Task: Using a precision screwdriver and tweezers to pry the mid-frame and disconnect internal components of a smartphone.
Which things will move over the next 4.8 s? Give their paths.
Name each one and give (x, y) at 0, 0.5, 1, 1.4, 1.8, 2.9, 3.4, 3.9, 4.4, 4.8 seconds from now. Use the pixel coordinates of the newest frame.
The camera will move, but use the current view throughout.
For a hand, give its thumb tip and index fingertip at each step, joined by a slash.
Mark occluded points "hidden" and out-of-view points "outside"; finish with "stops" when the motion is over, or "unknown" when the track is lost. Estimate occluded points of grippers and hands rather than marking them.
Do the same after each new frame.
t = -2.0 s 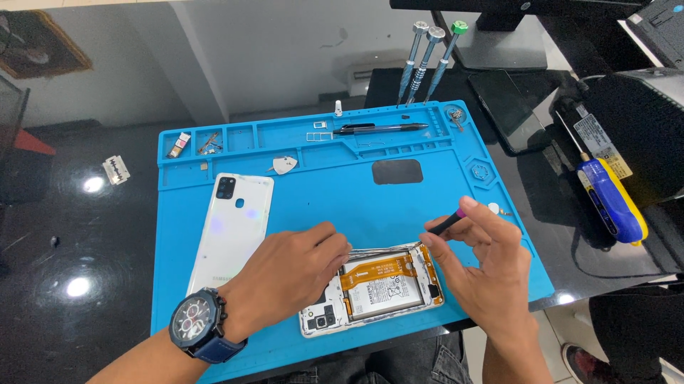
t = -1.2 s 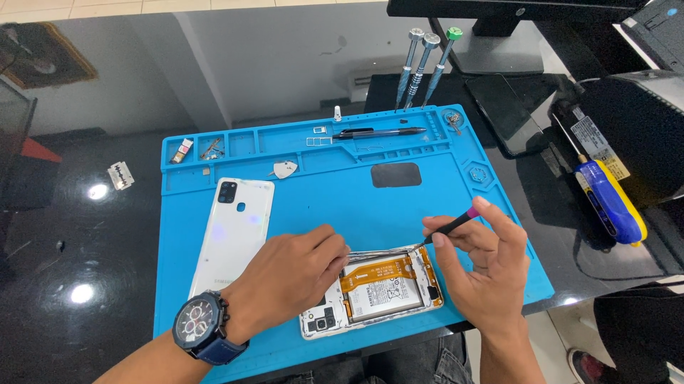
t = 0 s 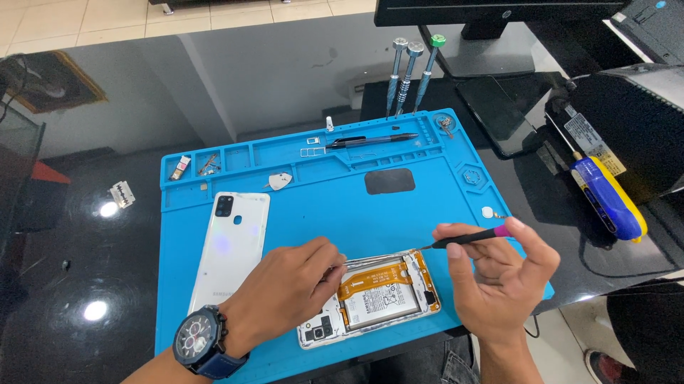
black precision screwdriver with pink cap: (466, 238) (526, 245) (520, 270) (518, 271) (515, 271) (508, 273) (453, 242) (436, 234) stops
metal tweezers: (359, 262) (358, 249) (437, 181) (433, 178) (429, 179) (363, 257) (360, 261) stops
left hand: (346, 279)/(333, 273) (349, 266)/(337, 260) (426, 189)/(419, 190) (426, 183)/(420, 184) (423, 185)/(418, 182) (358, 268)/(356, 257) (350, 275)/(341, 270) stops
right hand: (455, 247)/(502, 229) (515, 245)/(591, 246) (503, 269)/(569, 273) (503, 271)/(566, 271) (502, 272)/(564, 269) (496, 275)/(557, 275) (447, 251)/(482, 228) (424, 251)/(453, 216) (429, 247)/(453, 215) (430, 248)/(446, 210)

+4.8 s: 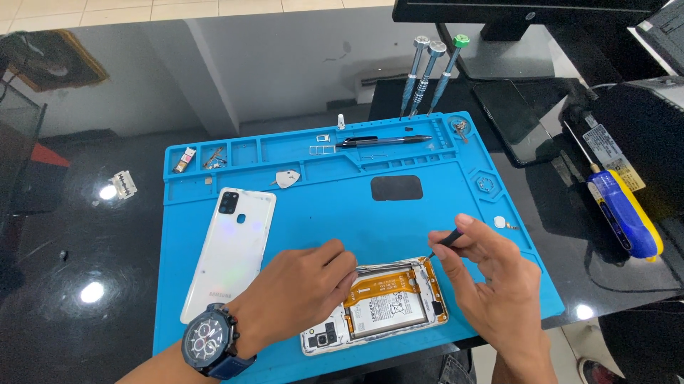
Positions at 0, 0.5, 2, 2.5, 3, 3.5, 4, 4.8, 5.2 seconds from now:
right hand: (442, 258)/(462, 221) (438, 259)/(458, 216) (443, 251)/(470, 215) (442, 251)/(478, 220) (444, 258)/(464, 217) (450, 251)/(479, 218) (450, 254)/(478, 217) (432, 257)/(471, 220) (440, 245)/(477, 206)

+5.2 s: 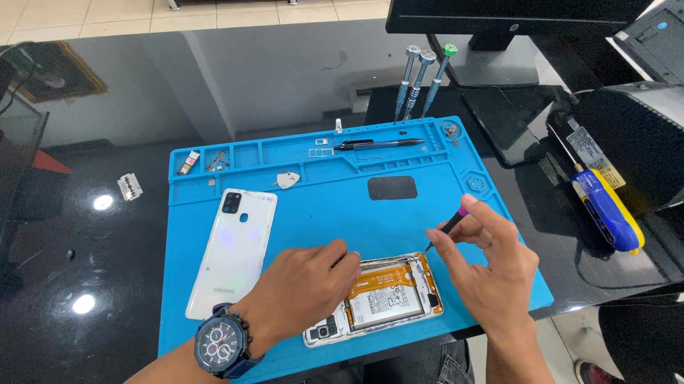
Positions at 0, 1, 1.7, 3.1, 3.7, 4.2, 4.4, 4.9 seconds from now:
black precision screwdriver with pink cap: (447, 228) (447, 233) (457, 236) (459, 243) (459, 240) stops
right hand: (434, 240)/(468, 201) (433, 245)/(469, 205) (449, 253)/(450, 227) (444, 255)/(458, 238) (442, 246)/(456, 235) (434, 244)/(453, 223) (436, 243)/(456, 224) (438, 245)/(455, 230)

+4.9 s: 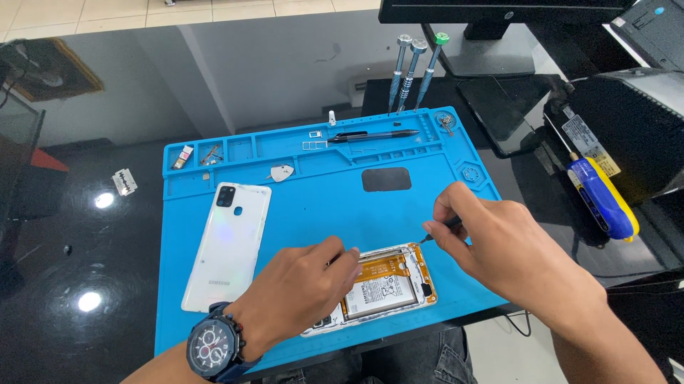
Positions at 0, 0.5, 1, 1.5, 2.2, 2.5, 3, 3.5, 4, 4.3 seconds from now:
left hand: (359, 282)/(354, 263) (359, 278)/(357, 260) (359, 284)/(356, 264) (361, 285)/(352, 269) (357, 270)/(350, 266) stops
right hand: (429, 233)/(446, 218) (430, 235)/(444, 222) (432, 243)/(435, 232) (425, 236)/(451, 212) (435, 233)/(453, 223) (436, 233)/(455, 222) (430, 247)/(448, 229) (439, 244)/(450, 232) (436, 248)/(451, 228) (434, 250)/(449, 238)

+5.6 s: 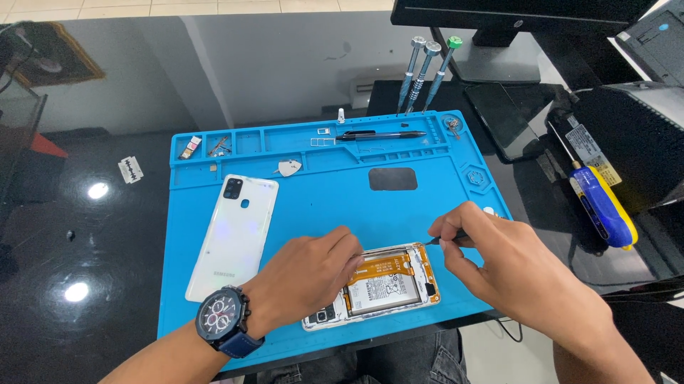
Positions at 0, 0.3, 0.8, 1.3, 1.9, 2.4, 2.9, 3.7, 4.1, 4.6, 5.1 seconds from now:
black precision screwdriver with pink cap: (456, 239) (457, 237) (489, 240) (534, 259) (525, 254) (524, 254) (524, 254) (527, 255) (540, 239) (475, 66) (459, 80)
metal tweezers: (371, 252) (369, 251) (371, 249) (389, 239) (452, 189) (448, 186) (444, 187) (343, 211) (332, 222) (338, 219) (340, 217)
left hand: (361, 265)/(353, 261) (361, 266)/(355, 258) (361, 264)/(355, 256) (367, 253)/(360, 248) (432, 194)/(425, 196) (429, 191)/(422, 193) (428, 194)/(423, 191) (326, 222)/(326, 212) (318, 236)/(322, 225) stops
right hand: (445, 250)/(458, 243) (449, 248)/(459, 238) (485, 244)/(504, 237) (534, 254)/(563, 264) (527, 252)/(549, 258) (526, 252)/(547, 256) (526, 252)/(548, 256) (517, 253)/(565, 243) (525, 233)/(579, 220) (460, 74)/(495, 22) (450, 85)/(466, 50)

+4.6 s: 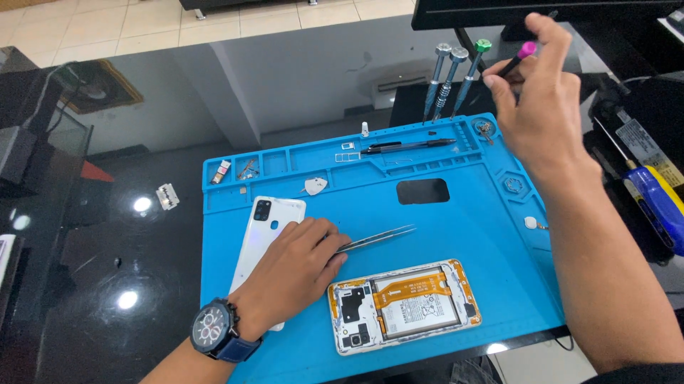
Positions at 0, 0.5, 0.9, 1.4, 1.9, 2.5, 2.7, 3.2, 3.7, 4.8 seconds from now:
black precision screwdriver with pink cap: (507, 68) (489, 82) (487, 79) (481, 80) stops
metal tweezers: (366, 240) (366, 239) (364, 239) (345, 226) (392, 173) (488, 85) (479, 79) (464, 76) stops
opened smartphone with exposed battery: (404, 306) (404, 306) (404, 306) (404, 306) (404, 306) (404, 306) (404, 306) (404, 306) (404, 306) (389, 297)
left hand: (347, 262)/(350, 243) (345, 260)/(348, 241) (343, 255)/(346, 241) (333, 236)/(333, 221) (339, 244)/(315, 197) (354, 259)/(348, 216) (354, 258)/(350, 218) (351, 257)/(348, 221) (329, 233)/(324, 210) (337, 239)/(333, 215)
right hand: (490, 78)/(529, 21) (479, 88)/(496, 51) (477, 87)/(498, 44) (362, 235)/(357, 218) (400, 194)/(399, 185) (467, 104)/(477, 96) (460, 102)/(473, 99) (468, 91)/(475, 91) (409, 334)/(390, 259) (412, 333)/(382, 264)

